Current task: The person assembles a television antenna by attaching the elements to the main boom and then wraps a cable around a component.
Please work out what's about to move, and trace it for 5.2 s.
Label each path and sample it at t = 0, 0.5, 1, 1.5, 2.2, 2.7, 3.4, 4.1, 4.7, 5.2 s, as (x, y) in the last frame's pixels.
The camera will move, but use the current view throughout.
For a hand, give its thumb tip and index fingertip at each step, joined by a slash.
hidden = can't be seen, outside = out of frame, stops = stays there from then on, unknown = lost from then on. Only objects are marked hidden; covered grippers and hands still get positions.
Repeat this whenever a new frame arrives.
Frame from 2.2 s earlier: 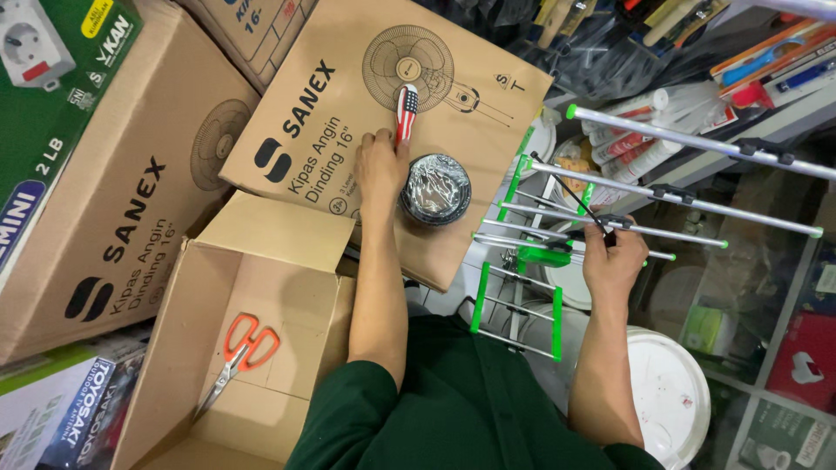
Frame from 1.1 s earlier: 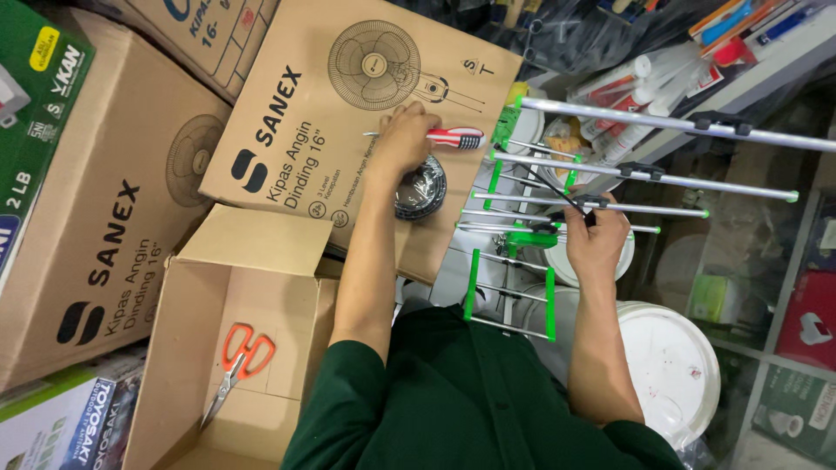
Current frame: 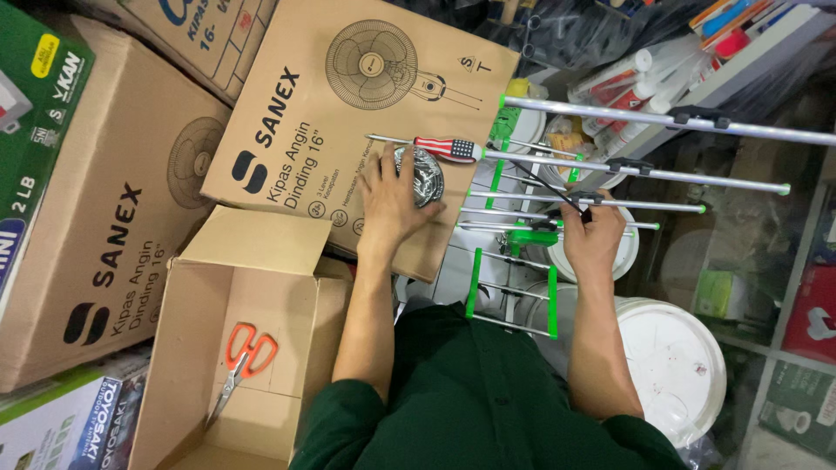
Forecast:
silver and green TV antenna: (584, 200) (583, 196) (592, 210) (589, 210) (586, 218) (581, 216) (585, 225) (580, 213) (566, 214) (556, 208)
plastic-wrapped black cable coil: (414, 178) (402, 180) (415, 184) (428, 240) (401, 213) (407, 221) (407, 221) (407, 221) (391, 217) (390, 248)
black cable tie: (545, 184) (542, 182) (553, 195) (550, 194) (547, 204) (540, 203) (447, 268) (356, 331) (350, 192) (332, 232)
left hand: (438, 211)/(406, 151) (426, 208)/(395, 153) (431, 209)/(401, 148) (359, 257)/(415, 218) (433, 229)/(393, 183) (577, 259)/(565, 206) (598, 204)/(599, 179) (598, 188)/(598, 167) (584, 191)/(587, 173) (578, 187)/(577, 167)
right hand: (566, 202)/(569, 194) (565, 199)/(568, 186) (578, 216)/(581, 202) (573, 213)/(577, 201) (570, 222)/(573, 212) (564, 223)/(567, 213) (566, 227)/(573, 211) (423, 277)/(415, 229) (371, 256)/(391, 179) (395, 288)/(387, 219)

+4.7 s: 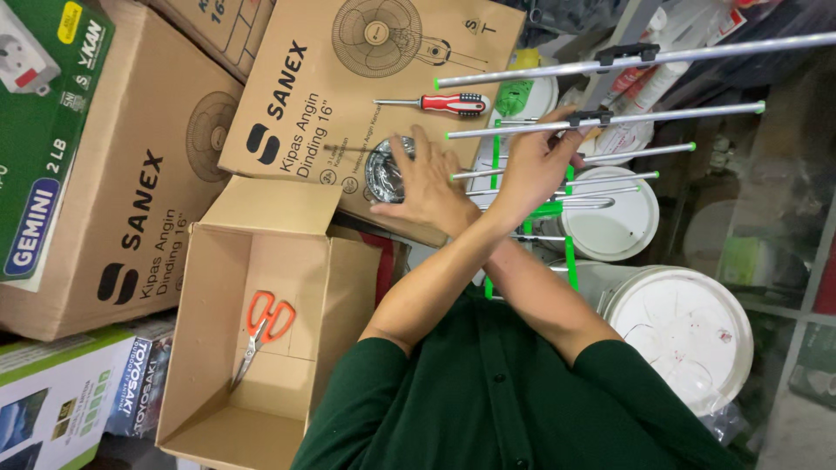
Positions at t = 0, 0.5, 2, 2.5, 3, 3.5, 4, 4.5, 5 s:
silver and green TV antenna: (568, 157) (558, 153) (652, 95) (494, 94) (428, 116) (416, 122) (426, 126) (422, 121) (427, 115)
plastic-wrapped black cable coil: (396, 171) (396, 202) (539, 258) (490, 243) (471, 244) (481, 239) (518, 232) (519, 218) (519, 204)
black cable tie: (355, 149) (340, 189) (490, 195) (493, 199) (467, 183) (472, 178) (501, 174) (529, 170) (525, 150)
left hand: (584, 130)/(588, 113) (579, 128)/(579, 109) (653, 63)/(656, 55) (435, 75)/(444, 65) (371, 110)/(381, 108) (364, 133)/(374, 128) (380, 140)/(387, 132) (378, 138)/(384, 130) (378, 126)/(388, 120)
right hand: (378, 212)/(394, 134) (403, 245)/(392, 173) (518, 296)/(557, 218) (474, 274)/(516, 213) (463, 268)/(497, 223) (475, 261)/(502, 215) (520, 247)/(530, 212) (524, 232)/(531, 197) (527, 218)/(531, 185)

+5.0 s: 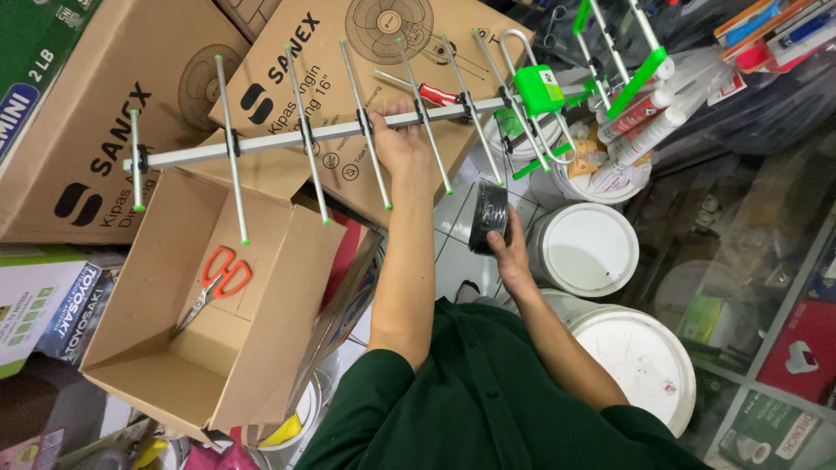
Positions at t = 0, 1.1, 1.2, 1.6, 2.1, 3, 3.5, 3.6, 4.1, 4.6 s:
silver and green TV antenna: (421, 115) (399, 98) (398, 96) (398, 97) (396, 100) (394, 97) (400, 103) (401, 108) (397, 112) (394, 116)
plastic-wrapped black cable coil: (490, 218) hidden hidden (406, 154) (406, 154) (397, 149) (410, 186) (414, 184) (410, 181) (417, 185)
screwdriver with flag-pattern handle: (426, 91) (426, 91) (426, 91) (442, 101) (510, 171) (439, 177) (458, 210) (460, 211) (457, 221) (459, 229)
black cable tie: (504, 167) hidden hidden hidden hidden hidden (453, 142) (458, 140) (460, 134) (478, 146)
left hand: (371, 114)/(382, 111) (347, 98)/(364, 95) (346, 99)/(364, 96) (347, 103)/(365, 99) (345, 107)/(360, 105) (344, 101)/(356, 95) (352, 105)/(366, 101) (354, 109)/(368, 105) (355, 107)/(364, 107) (354, 116)/(360, 115)
right hand: (492, 232)/(505, 202) (387, 173)/(390, 143) (393, 172)/(400, 140) (454, 124)/(472, 101) (537, 187)/(537, 187) (398, 149)/(410, 134) (425, 181)/(434, 168) (430, 180)/(440, 168) (429, 185)/(441, 173) (443, 190)/(450, 181)

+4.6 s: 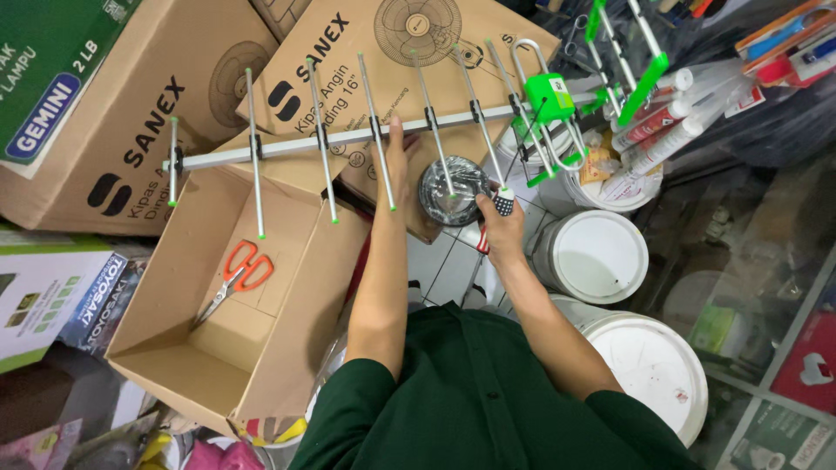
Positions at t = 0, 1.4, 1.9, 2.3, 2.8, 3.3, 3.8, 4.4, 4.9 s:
silver and green TV antenna: (431, 123) (440, 127) (444, 127) (445, 130) (428, 133) (394, 124) (397, 130) stops
plastic-wrapped black cable coil: (453, 191) (459, 171) (481, 233) (533, 238) (452, 120) (430, 109) (416, 112) stops
screwdriver with flag-pattern handle: (489, 235) (490, 221) (496, 278) (528, 291) (495, 158) (480, 140) (472, 138) (470, 141) (468, 126)
black cable tie: (516, 154) (519, 146) (552, 205) (527, 167) (495, 119) (461, 69) (450, 65) (437, 69) hidden
left hand: (393, 122)/(398, 121) (419, 135)/(421, 131) (422, 130)/(427, 131) (421, 137)/(428, 132) (407, 127)/(407, 93) (375, 127)/(374, 91) (396, 145)/(388, 142) (388, 119)/(389, 120) (388, 124)/(389, 118)
right hand: (480, 196)/(486, 188) (483, 182)/(491, 183) (506, 247)/(510, 243) (554, 266)/(563, 252) (485, 115)/(491, 121) (461, 104)/(470, 112) (445, 109)/(454, 113) (442, 113)/(450, 107) (429, 103)/(435, 96)

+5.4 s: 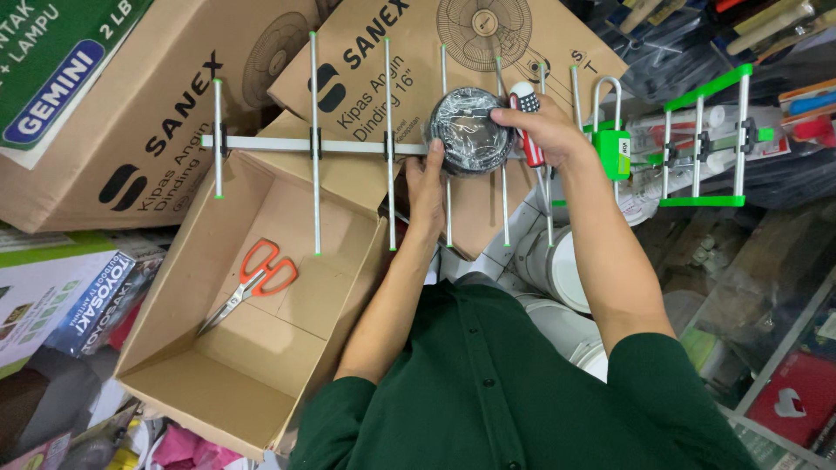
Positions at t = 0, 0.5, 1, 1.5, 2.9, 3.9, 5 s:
silver and green TV antenna: (451, 149) (448, 148) (448, 152) (447, 151) (448, 152) (457, 162) (666, 232)
plastic-wrapped black cable coil: (470, 131) (465, 131) (467, 136) (465, 136) (468, 137) (530, 254) (648, 279)
screwdriver with flag-pattern handle: (533, 146) (527, 153) (533, 157) (550, 64) (508, 76) stops
black cable tie: hidden hidden hidden hidden hidden (595, 195) (709, 240)
left hand: (435, 144)/(429, 129) (442, 145)/(426, 132) (443, 145)/(430, 135) (443, 146)/(429, 134) (447, 149)/(430, 135) (415, 149)/(445, 153) (683, 243)/(692, 229)
right hand: (498, 116)/(499, 112) (493, 119)/(494, 114) (517, 114)/(515, 113) (537, 6)/(546, 7) (498, 138)/(505, 136) (570, 241)/(541, 218) (679, 280)/(645, 261)

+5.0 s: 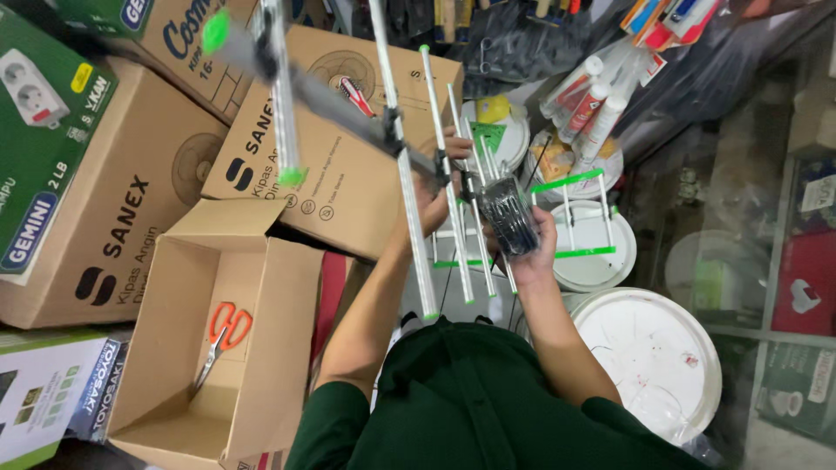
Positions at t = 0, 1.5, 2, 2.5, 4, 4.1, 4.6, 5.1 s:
silver and green TV antenna: (441, 170) (612, 164) (593, 156) (562, 159) (424, 182) (406, 187) (345, 224) (316, 225)
plastic-wrapped black cable coil: (509, 218) (639, 233) (599, 205) (564, 197) (454, 192) (436, 193) (346, 225) (316, 222)
black cable tie: (538, 163) hidden (698, 189) (626, 209) hidden hidden hidden hidden
left hand: (459, 173)/(461, 159) (663, 116)/(650, 110) (616, 118)/(601, 127) (579, 127)/(567, 139) (397, 154)/(419, 178) (376, 164)/(406, 174) (281, 247)/(320, 210) (269, 258)/(301, 212)
right hand: (537, 208)/(497, 203) (685, 253)/(652, 218) (634, 225)/(609, 201) (584, 222)/(579, 200) (481, 200)/(475, 178) (468, 197)/(461, 174) (354, 214)/(369, 191) (310, 207)/(333, 179)

